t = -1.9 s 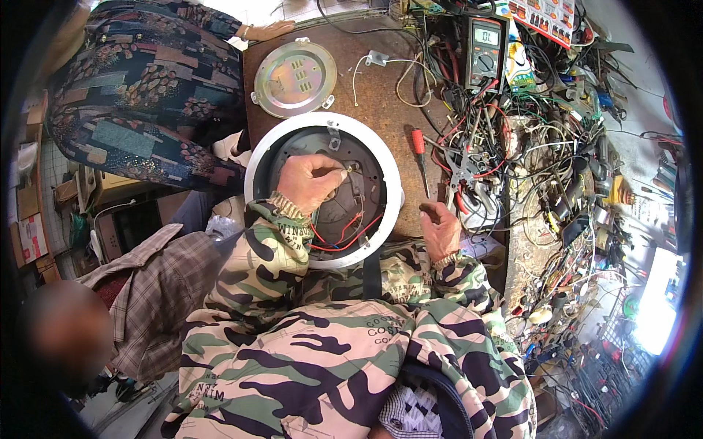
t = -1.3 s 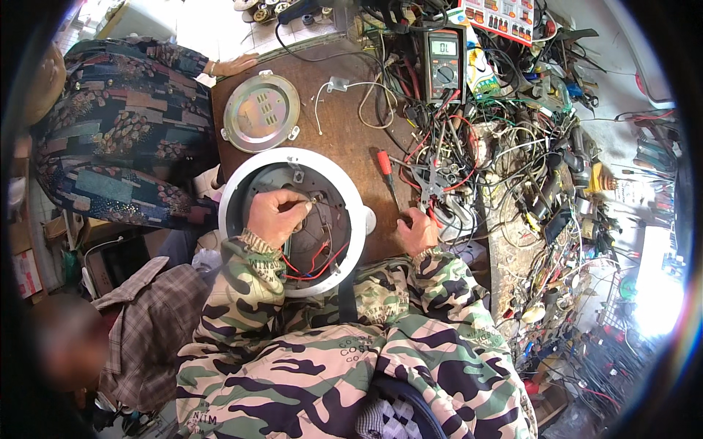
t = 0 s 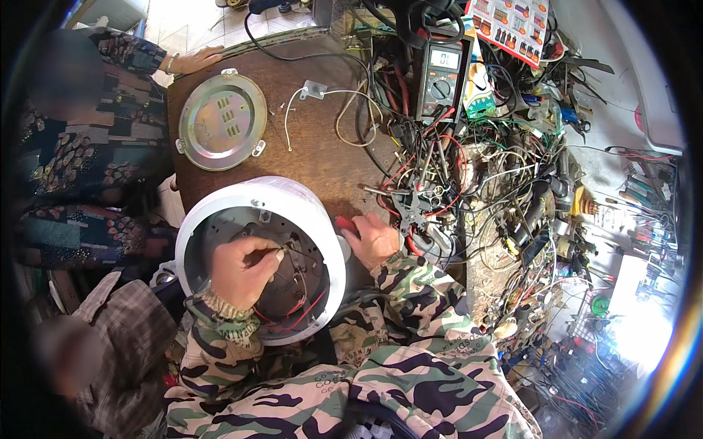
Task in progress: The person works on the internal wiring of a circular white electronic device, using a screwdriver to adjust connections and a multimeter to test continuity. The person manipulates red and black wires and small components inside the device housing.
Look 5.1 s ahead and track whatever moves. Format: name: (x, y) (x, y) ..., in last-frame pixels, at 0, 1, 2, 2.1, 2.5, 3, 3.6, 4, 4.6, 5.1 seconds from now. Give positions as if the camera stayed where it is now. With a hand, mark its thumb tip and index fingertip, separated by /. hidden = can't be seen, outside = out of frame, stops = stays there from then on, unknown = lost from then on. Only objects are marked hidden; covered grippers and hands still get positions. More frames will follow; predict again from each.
red-handled screwdriver: (350, 227) (360, 250) hidden hidden hidden hidden hidden hidden hidden hidden
white wire with terminal: (280, 254) (293, 231) (299, 232) (300, 232) (304, 238) (305, 243) (305, 246) (302, 250) (307, 255) (307, 255)
left hand: (278, 255)/(277, 251) (290, 238)/(289, 231) (299, 236)/(298, 229) (299, 236)/(298, 229) (301, 244)/(299, 233) (299, 254)/(299, 240) (298, 251)/(301, 242) (298, 253)/(301, 245) (300, 258)/(302, 248) (299, 263)/(301, 252)
right hand: (351, 233)/(356, 221) (363, 233)/(366, 221) (306, 244)/(303, 233) (306, 244)/(303, 233) (314, 241)/(311, 229) (314, 249)/(314, 234) (311, 252)/(311, 241) (310, 253)/(308, 243) (310, 260)/(310, 250) (315, 263)/(314, 253)

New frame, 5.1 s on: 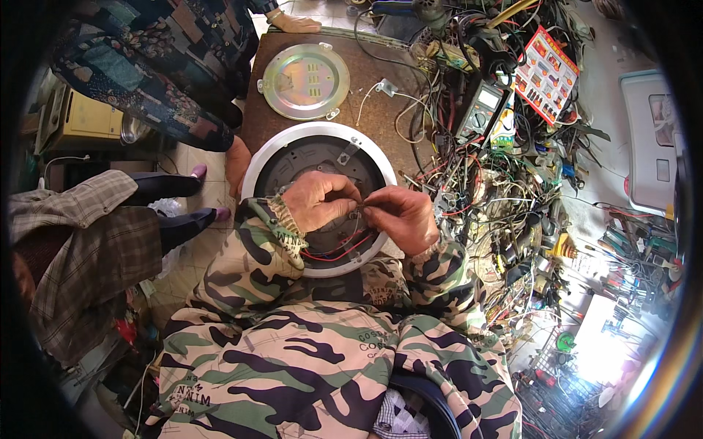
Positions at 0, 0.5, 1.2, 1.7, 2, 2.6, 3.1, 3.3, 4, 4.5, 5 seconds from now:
red-handled screwdriver: hidden hidden hidden hidden hidden hidden hidden hidden (399, 213) (386, 202) (485, 239)
white wire with terminal: (360, 205) (356, 201) (343, 188) (343, 191) (341, 190) (347, 191) (348, 191) (349, 192) stops
left hand: (353, 209)/(355, 202) (346, 205)/(347, 200) (339, 190)/(335, 187) (338, 192)/(332, 187) (336, 192)/(330, 189) (340, 193)/(336, 190) (353, 202)/(353, 183) (355, 202)/(357, 186) (340, 192)/(341, 181) (339, 188)/(339, 177) (346, 193)/(345, 179)
right hand: (365, 214)/(366, 205) (364, 207)/(365, 198) (364, 205)/(370, 192) (360, 203)/(365, 197) (358, 204)/(362, 191) (358, 206)/(356, 193) (365, 207)/(362, 193) (366, 208)/(362, 191) (410, 250)/(413, 245) (372, 202)/(375, 186) (437, 231)/(467, 218)

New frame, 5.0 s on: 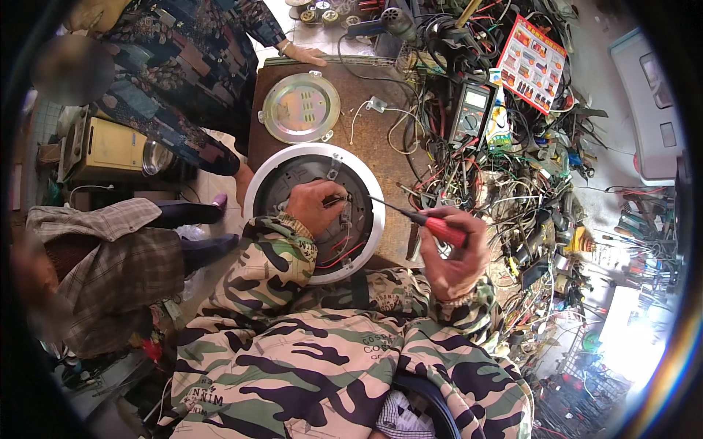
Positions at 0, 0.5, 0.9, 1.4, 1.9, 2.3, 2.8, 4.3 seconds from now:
red-handled screwdriver: (428, 223) (370, 206) (360, 209) (340, 204) (337, 203) (323, 202) (332, 206) (329, 196)
white wire with terminal: (346, 199) (348, 199) (349, 199) (349, 199) (320, 204) (320, 204) (320, 204) hidden
left hand: (343, 205)/(342, 192) (345, 205)/(345, 194) (346, 205)/(347, 194) (346, 205)/(348, 189) (266, 204)/(264, 184) (262, 210)/(260, 200) (308, 215)/(307, 193) (347, 209)/(350, 193)
right hand: (420, 231)/(446, 215) (387, 221)/(401, 206) (383, 225)/(389, 211) (366, 217)/(381, 200) (372, 214)/(382, 199) (364, 214)/(376, 198) (373, 213)/(383, 204) (372, 217)/(381, 207)

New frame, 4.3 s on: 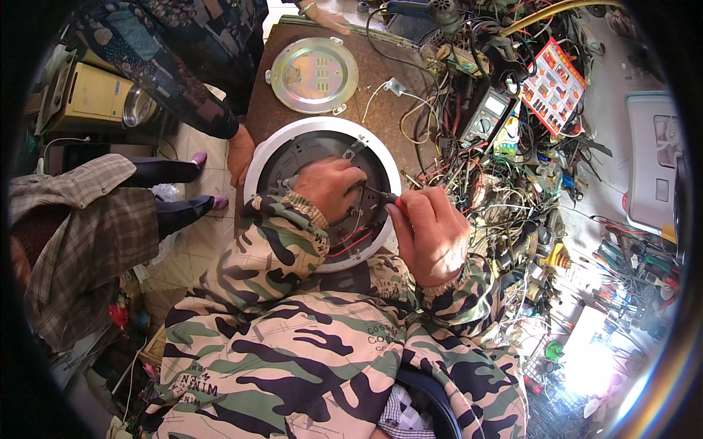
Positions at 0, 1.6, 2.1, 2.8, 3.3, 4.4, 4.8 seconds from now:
left hand: (353, 193)/(359, 176) (352, 193)/(360, 178) (354, 192)/(359, 177) (354, 189)/(359, 178) (355, 186)/(359, 176) (348, 228)/(348, 216) (335, 221)/(333, 207)
right hand: (393, 211)/(406, 203) (400, 225)/(397, 203) (386, 215)/(403, 216) (389, 222)/(403, 221) (390, 213)/(401, 214) (394, 207)/(392, 203) (376, 212)/(387, 207)

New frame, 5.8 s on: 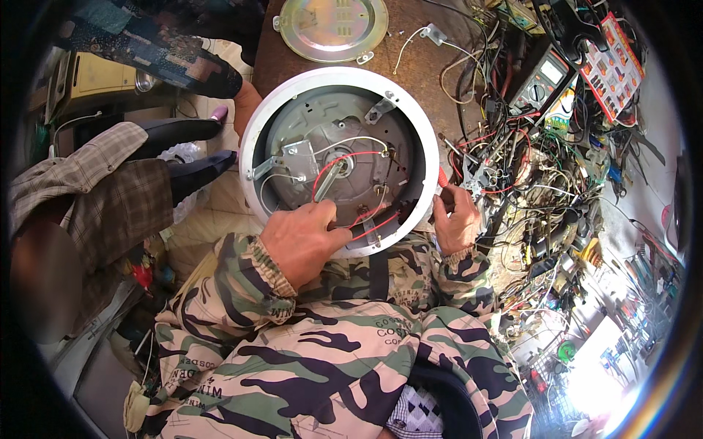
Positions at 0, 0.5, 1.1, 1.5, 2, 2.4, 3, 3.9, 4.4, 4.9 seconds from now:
left hand: (329, 244)/(343, 235) (343, 223)/(335, 217) (302, 199)/(305, 186) (299, 200)/(300, 192) (295, 201)/(297, 191) (291, 197)/(292, 189) (299, 201)/(298, 191) (293, 196)/(289, 188) (283, 216)/(281, 208) (299, 206)/(299, 196)
right hand: (435, 199)/(446, 187) (430, 207)/(440, 196) (426, 209)/(435, 198) (419, 214)/(426, 202) (418, 219)/(424, 209) (417, 231)/(424, 226) (355, 256)/(358, 244) (345, 253)/(346, 243) (345, 259)/(349, 252) (344, 251)/(345, 241)

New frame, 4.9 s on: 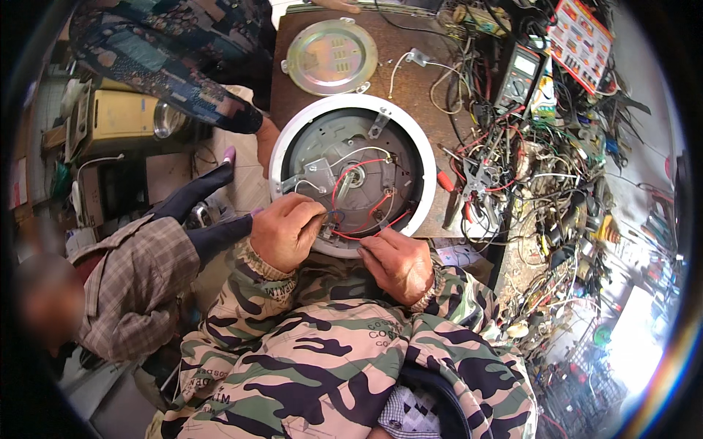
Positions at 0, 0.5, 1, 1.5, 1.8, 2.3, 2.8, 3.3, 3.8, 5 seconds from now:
red-handled screwdriver: (442, 176) (442, 176) (442, 176) (448, 183) (510, 209) (310, 316) (285, 297) (254, 304) (257, 288) (287, 269)
short blue wire: (337, 214) (335, 213) (352, 236) (348, 239) (353, 240) stops
left hand: (321, 217)/(321, 207) (317, 216)/(317, 207) (310, 233)/(315, 218) (312, 230)/(315, 219) (318, 224)/(322, 219) (325, 225)/(329, 219) (326, 226)/(330, 219) stops
right hand: (364, 254)/(364, 243) (443, 210)/(452, 201) (437, 195)/(447, 182) (433, 186)/(442, 177) (490, 206)/(506, 192) (377, 282)/(399, 268) (370, 271)/(388, 255) (342, 265)/(356, 251) (329, 259)/(345, 257) (334, 275)/(353, 272)

